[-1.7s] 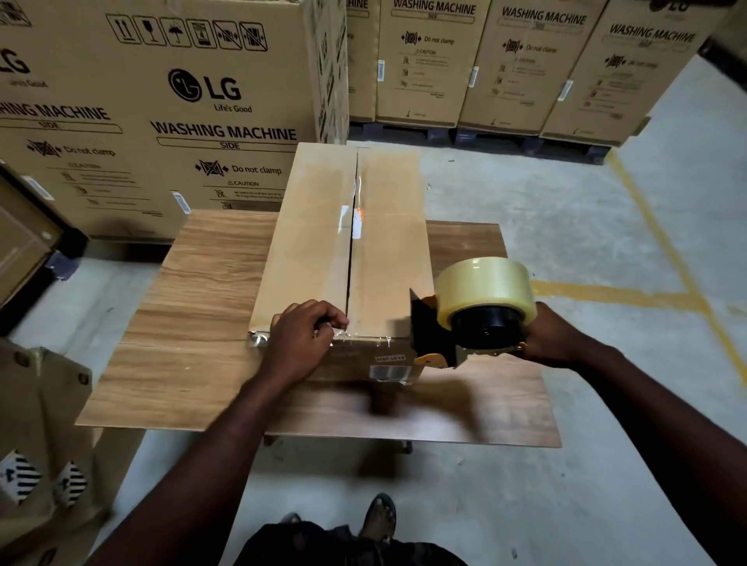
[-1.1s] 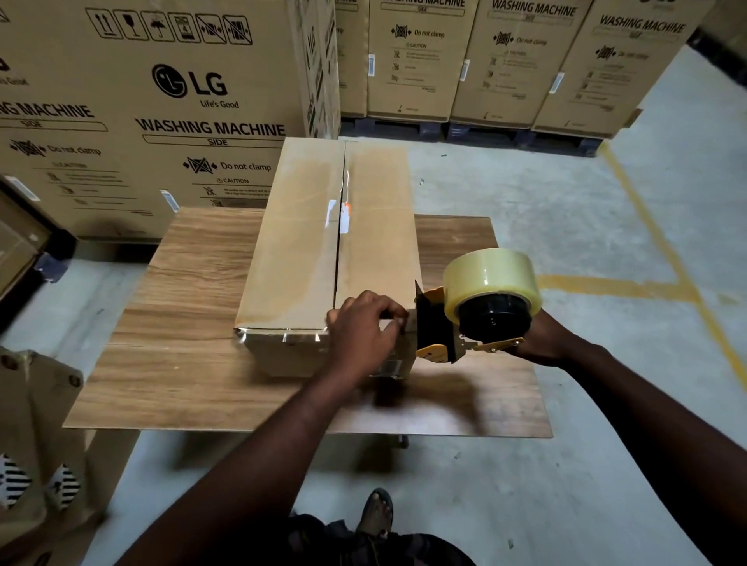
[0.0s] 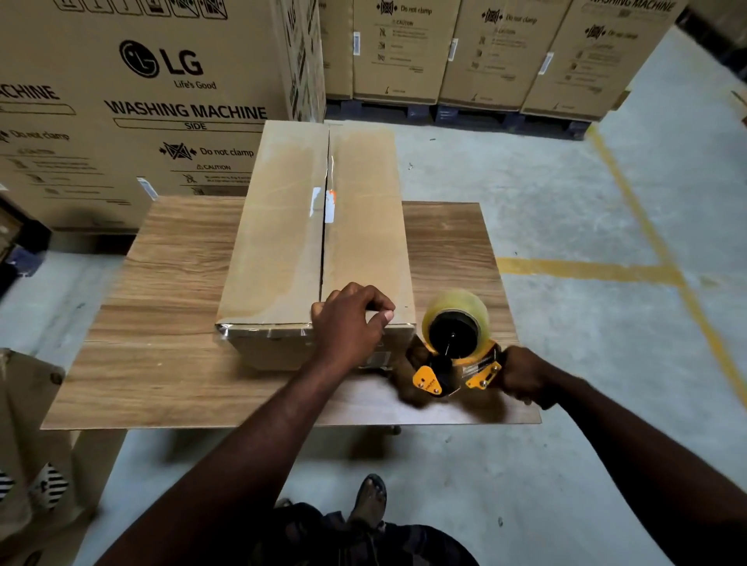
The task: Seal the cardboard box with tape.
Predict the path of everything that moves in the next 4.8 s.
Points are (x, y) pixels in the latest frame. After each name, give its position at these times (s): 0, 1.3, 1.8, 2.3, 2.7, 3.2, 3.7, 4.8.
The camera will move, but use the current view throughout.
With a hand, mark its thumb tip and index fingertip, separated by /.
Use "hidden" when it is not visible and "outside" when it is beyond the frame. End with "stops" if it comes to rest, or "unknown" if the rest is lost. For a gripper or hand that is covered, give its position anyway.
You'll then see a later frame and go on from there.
orange and black tape dispenser with clear tape roll: (458, 348) (480, 344) stops
left hand: (388, 309)/(388, 308) (388, 309)/(388, 305) (386, 320)/(388, 304) (378, 336)/(386, 313) (382, 326)/(385, 313) (353, 324)/(357, 319) (343, 331)/(343, 317) (286, 340)/(295, 316)
right hand: (496, 383)/(509, 393) (409, 329)/(416, 307) (423, 319)/(426, 294) (424, 342)/(403, 302) (403, 328)/(394, 311) (378, 322)/(377, 314) (369, 325)/(373, 321) (333, 332)/(331, 322)

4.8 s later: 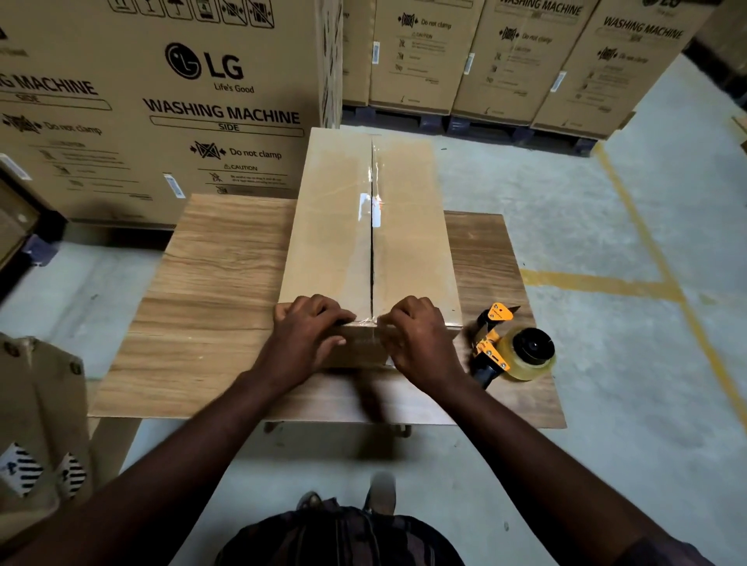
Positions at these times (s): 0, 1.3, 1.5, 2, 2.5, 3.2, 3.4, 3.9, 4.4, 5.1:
brown cardboard box: (371, 240) (371, 240) (371, 240) (371, 240) (371, 240) (371, 240) (371, 240) (369, 241) (340, 249) (345, 254)
left hand: (343, 338)/(352, 315) (295, 328)/(293, 308) (289, 321)/(268, 305) (295, 333)/(292, 330) (277, 346)/(259, 304) (309, 354)/(307, 308) (306, 354)/(313, 310) (299, 302)/(276, 280) (376, 364)/(358, 346) (345, 283)/(331, 256)
right hand: (386, 332)/(385, 322) (315, 328)/(313, 314) (301, 322)/(302, 312) (287, 313)/(301, 317) (292, 327)/(290, 314) (321, 359)/(322, 309) (330, 352)/(332, 309) (426, 314)/(446, 308) (458, 269)/(472, 250) (434, 314)/(435, 272)

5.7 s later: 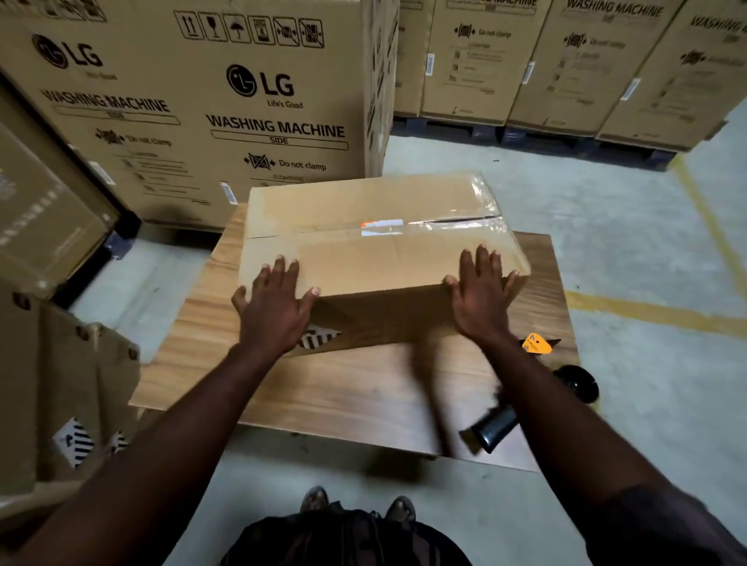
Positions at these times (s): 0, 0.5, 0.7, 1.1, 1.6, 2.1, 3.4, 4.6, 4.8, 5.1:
brown cardboard box: (381, 254) (379, 249) (372, 239) (377, 246) (394, 248) stops
orange and black tape dispenser with clear tape roll: (549, 386) (549, 386) (549, 386) (549, 386) (549, 386) (543, 389) (420, 296) (362, 274) (363, 276) (365, 283)
left hand: (313, 287)/(293, 262) (306, 309)/(287, 276) (360, 339)/(338, 304) (315, 301)/(314, 275) (361, 337)/(357, 301) (362, 338)/(357, 301) (337, 352)/(349, 343) (286, 306)/(293, 312) (290, 306)/(297, 312) (299, 323)/(306, 331)
right hand: (451, 278)/(466, 254) (336, 280)/(378, 257) (379, 264)/(403, 242) (323, 340)/(351, 298) (436, 323)/(432, 309) (489, 400)/(488, 410) (413, 345)/(416, 324) (380, 310)/(400, 312) (384, 309)/(403, 312) (388, 314)/(403, 311)

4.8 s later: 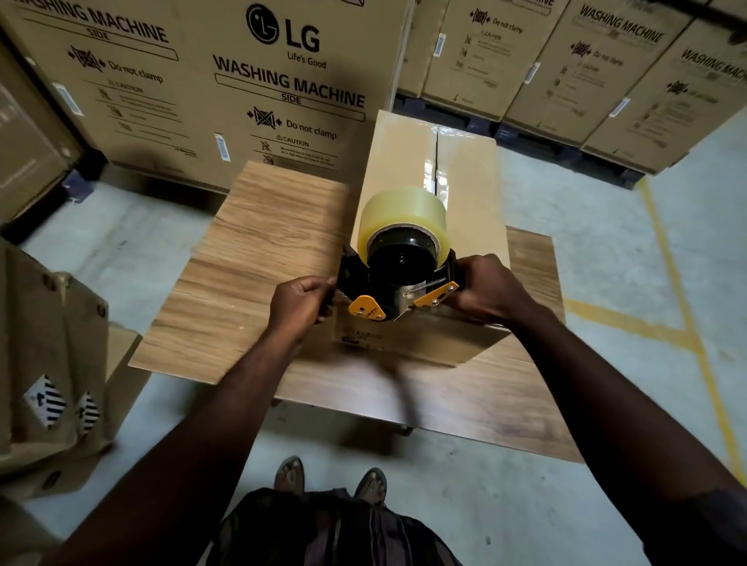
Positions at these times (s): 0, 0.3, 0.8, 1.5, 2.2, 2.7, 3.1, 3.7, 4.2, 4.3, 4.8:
orange and black tape dispenser with clear tape roll: (402, 257) (403, 263) (401, 264) (469, 299) (497, 295) (572, 311) (567, 307) (552, 320) (546, 351) (552, 364) (542, 364)
left hand: (331, 280)/(337, 286) (333, 297)/(340, 306) (334, 287)/(331, 295) (348, 276)/(344, 272) (414, 300)/(419, 296) (438, 310)/(461, 310) (473, 312)/(489, 310) (476, 312)/(495, 313) stops
right hand: (435, 293)/(453, 298) (439, 298)/(454, 296) (433, 303)/(451, 300) (505, 329)/(519, 329) (517, 335)/(541, 346) (590, 352)/(583, 354) (587, 352)/(591, 362) (583, 361)/(591, 371) (538, 394)/(546, 403) (533, 388)/(536, 399) (506, 324)/(497, 310)

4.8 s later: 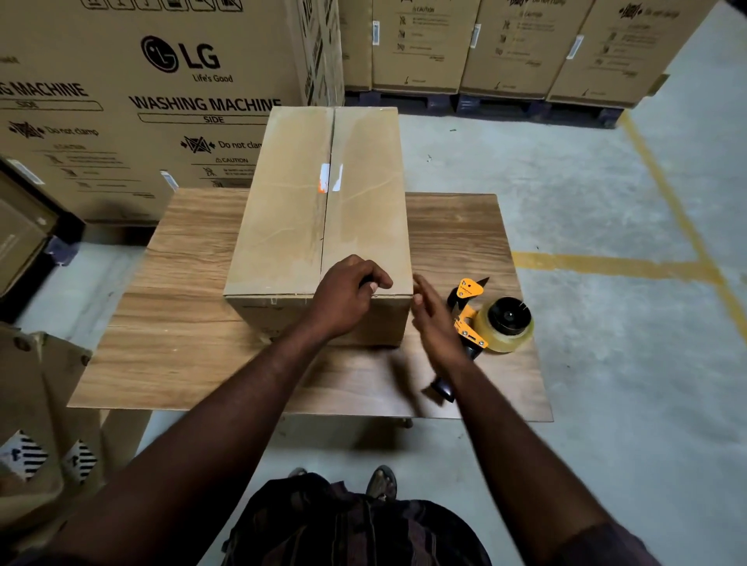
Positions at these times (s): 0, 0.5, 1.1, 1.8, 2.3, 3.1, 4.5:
left hand: (369, 285)/(387, 284) (379, 290)/(386, 285) (381, 315)/(383, 287) (346, 306)/(347, 290) (299, 307)/(300, 284) (265, 302)/(261, 291) (245, 330)/(224, 283)
right hand: (410, 291)/(410, 279) (389, 308)/(408, 287) (413, 309)/(396, 275) (359, 299)/(360, 283) (338, 301)/(347, 292) (291, 298)/(290, 288) (227, 300)/(244, 288)

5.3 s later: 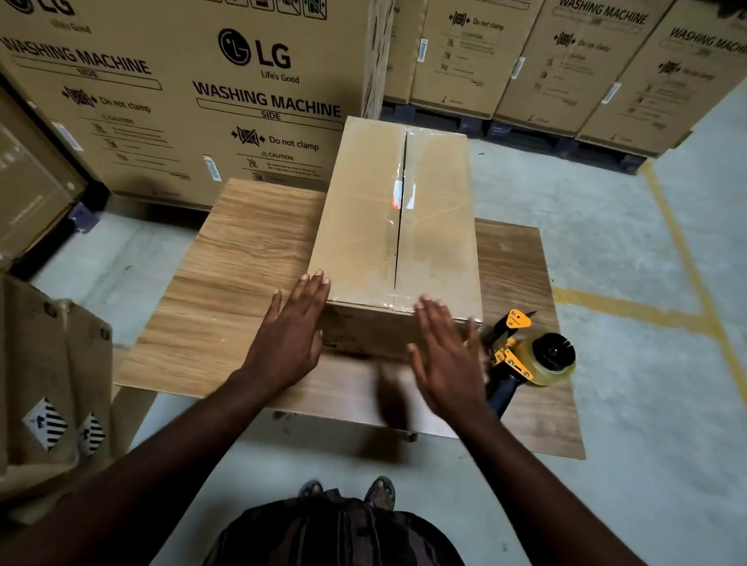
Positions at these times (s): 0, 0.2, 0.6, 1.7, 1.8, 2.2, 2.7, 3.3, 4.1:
left hand: (316, 335)/(322, 281) (336, 337)/(335, 286) (333, 330)/(349, 288) (389, 312)/(382, 284) (397, 309)/(393, 282) (394, 231)/(394, 231) (398, 163)/(399, 161) (377, 131)/(367, 114) (359, 194)/(354, 184)
right hand: (412, 347)/(419, 304) (393, 334)/(411, 299) (450, 336)/(448, 303) (426, 331)/(429, 302) (410, 311)/(408, 285) (407, 223)/(397, 209) (403, 171)/(403, 166) (437, 139)/(453, 129) (455, 193)/(454, 209)

